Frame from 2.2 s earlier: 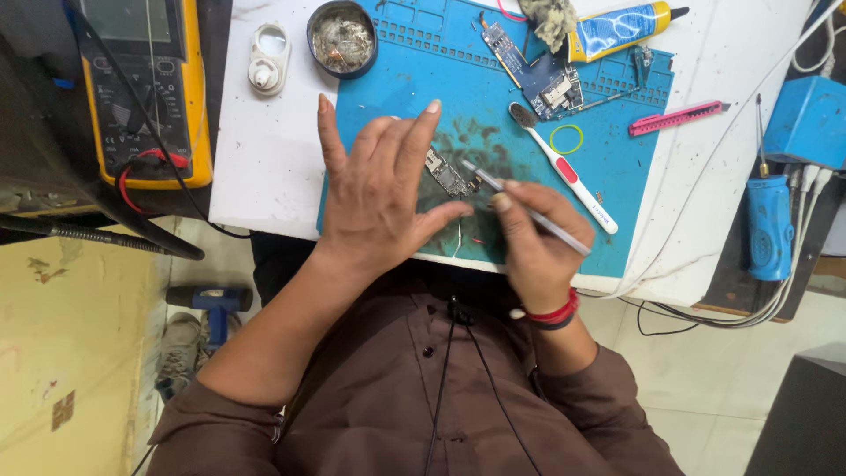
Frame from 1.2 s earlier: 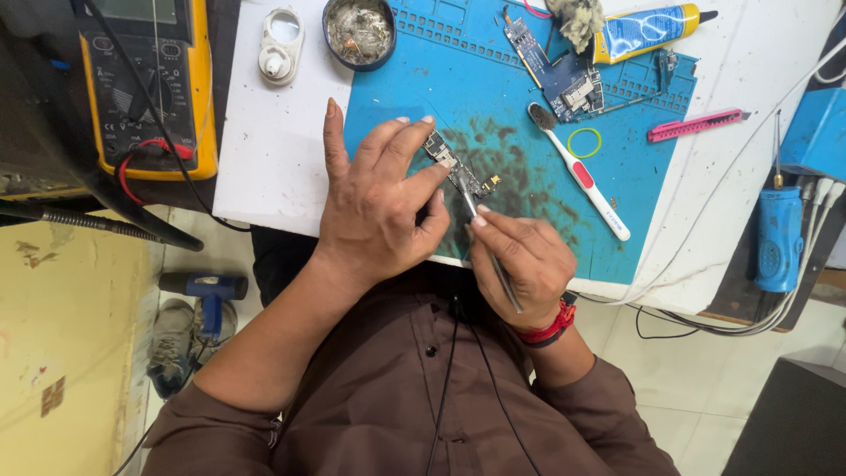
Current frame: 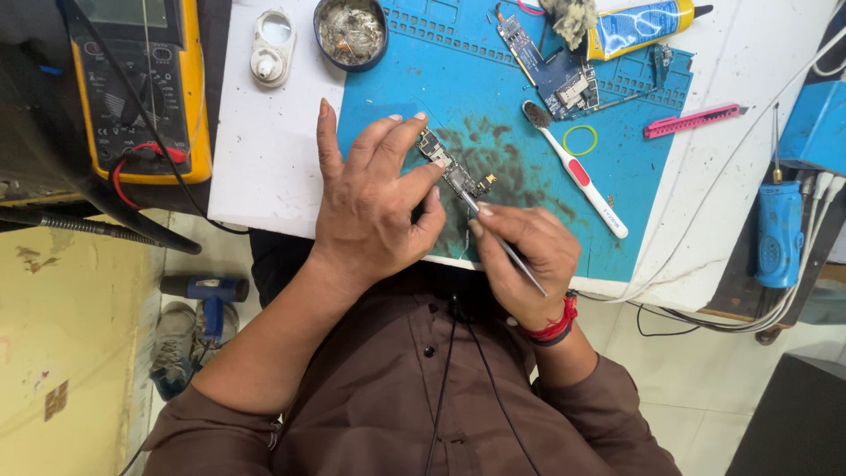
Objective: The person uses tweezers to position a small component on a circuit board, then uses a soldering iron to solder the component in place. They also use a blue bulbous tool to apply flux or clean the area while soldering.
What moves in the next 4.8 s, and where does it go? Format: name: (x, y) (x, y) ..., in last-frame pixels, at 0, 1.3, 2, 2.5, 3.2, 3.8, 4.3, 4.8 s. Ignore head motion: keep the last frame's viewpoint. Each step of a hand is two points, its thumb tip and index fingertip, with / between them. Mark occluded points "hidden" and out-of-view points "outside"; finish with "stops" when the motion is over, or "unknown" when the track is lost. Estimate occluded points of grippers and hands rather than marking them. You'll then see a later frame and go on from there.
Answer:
small narrow circuit board: (452, 165) (437, 176) stops
left hand: (437, 193)/(436, 170) (442, 190)/(436, 152) (439, 194)/(438, 176) (443, 196)/(436, 179) (434, 193)/(413, 171) (435, 190)/(411, 187) stops
right hand: (477, 227)/(482, 217) (473, 217)/(481, 200) (478, 219)/(488, 202) (480, 216)/(489, 202) (473, 222)/(479, 209) stops

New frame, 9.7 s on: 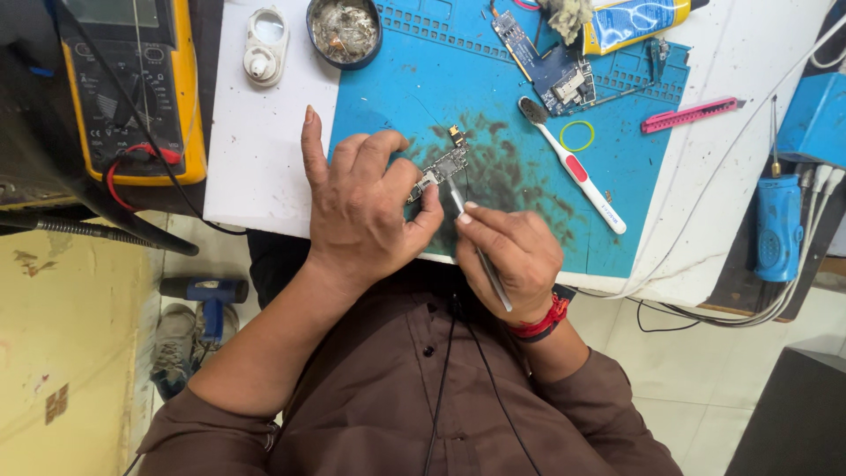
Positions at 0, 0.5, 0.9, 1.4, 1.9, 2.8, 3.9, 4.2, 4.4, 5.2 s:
metal tweezers: (478, 245) (517, 227) (510, 237) (511, 228) (511, 228) (516, 225) (487, 230) (488, 230) (486, 229) (480, 238)
left hand: (432, 188)/(405, 183) (431, 189)/(411, 167) (440, 193)/(444, 177) (432, 188)/(434, 172) (437, 189)/(428, 183) (453, 203)/(426, 167) (437, 190)/(420, 181) (438, 190)/(421, 183) (437, 188)/(420, 181) (438, 191)/(425, 175)
right hand: (463, 232)/(464, 218) (495, 215)/(502, 201) (483, 231)/(491, 217) (492, 226)/(502, 205) (489, 223)/(495, 207) (496, 212)/(501, 203) (472, 216)/(477, 203) (473, 217)/(476, 202) (474, 215)/(477, 200) (467, 222)/(469, 210)

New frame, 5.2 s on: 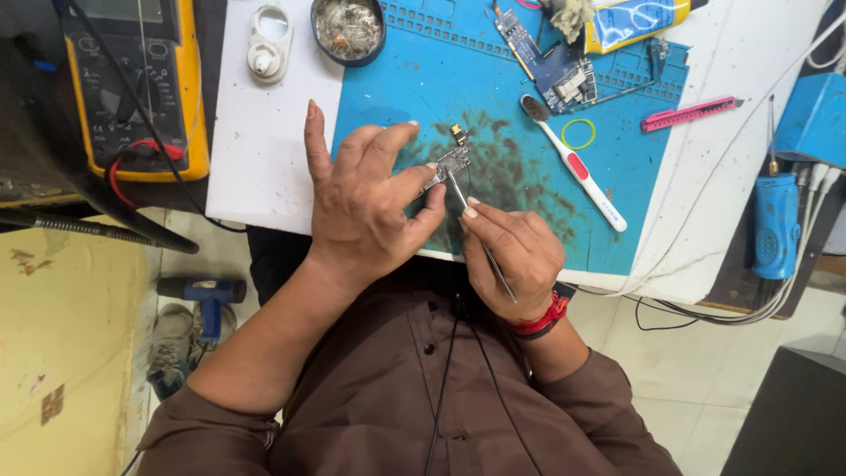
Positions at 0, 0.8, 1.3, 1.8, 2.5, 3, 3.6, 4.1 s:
metal tweezers: (481, 235) (482, 240) (482, 230) (486, 232) (488, 237) (506, 235) (559, 199) (502, 155)
small narrow circuit board: (443, 167) (441, 167) (440, 167) (440, 166) (442, 166) (440, 164) (436, 159) (456, 139)
left hand: (439, 189)/(426, 173) (434, 189)/(425, 172) (432, 188)/(424, 173) (431, 187)/(423, 174) (432, 187)/(424, 175) (428, 184)/(422, 167) (432, 168)/(408, 175) (426, 165)/(414, 156)
right hand: (468, 220)/(470, 208) (468, 224)/(468, 213) (470, 220)/(469, 205) (472, 218)/(475, 207) (471, 222)/(476, 212) (486, 218)/(492, 211) (531, 181)/(533, 152) (455, 165)/(473, 145)

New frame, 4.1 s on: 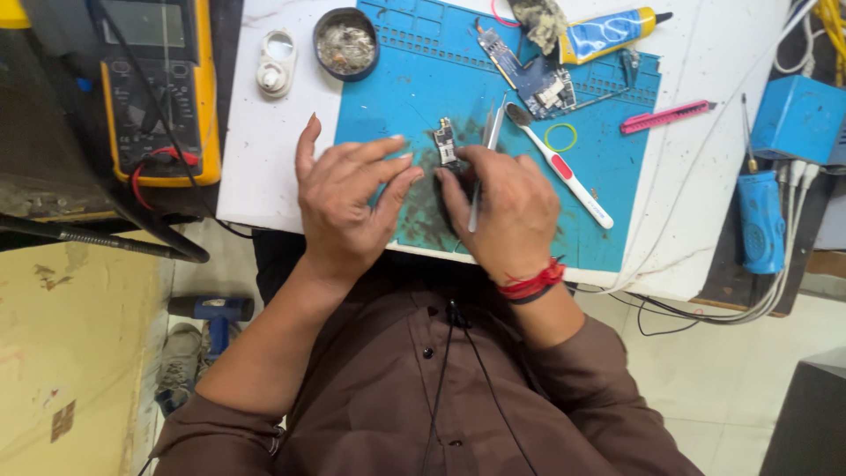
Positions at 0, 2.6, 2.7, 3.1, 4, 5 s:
metal tweezers: (486, 161) (77, 311) (79, 294) (316, 204) (355, 174) (328, 197)
small narrow circuit board: (447, 151) (427, 156) (427, 156) (427, 156) (430, 165) (429, 170)
dark-handled soldering iron: hidden hidden outside (469, 207) (561, 189) (475, 167)
left hand: (417, 172)/(407, 165) (166, 319)/(167, 274) (169, 299)/(170, 256) (374, 198)/(344, 185) (410, 171)/(403, 179) (386, 184)/(379, 171)

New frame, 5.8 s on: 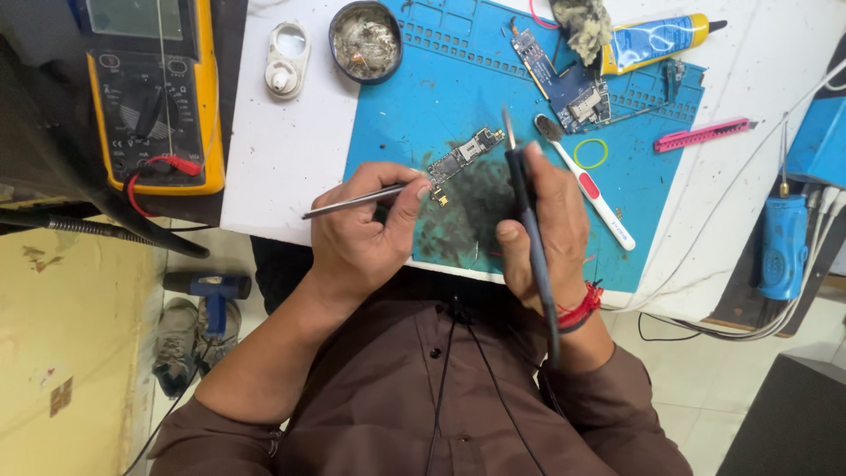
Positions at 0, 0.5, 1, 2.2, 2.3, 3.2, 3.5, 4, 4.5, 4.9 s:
dark-handled soldering iron: (526, 212) (508, 239) (506, 238) (505, 238) (499, 241) (505, 235) (503, 241) stops
right hand: (501, 215)/(526, 155) (482, 220)/(494, 210) (480, 218)/(491, 208) (477, 214)/(490, 203) (474, 216)/(488, 206) (476, 213)/(489, 202) (475, 217)/(489, 206) stops

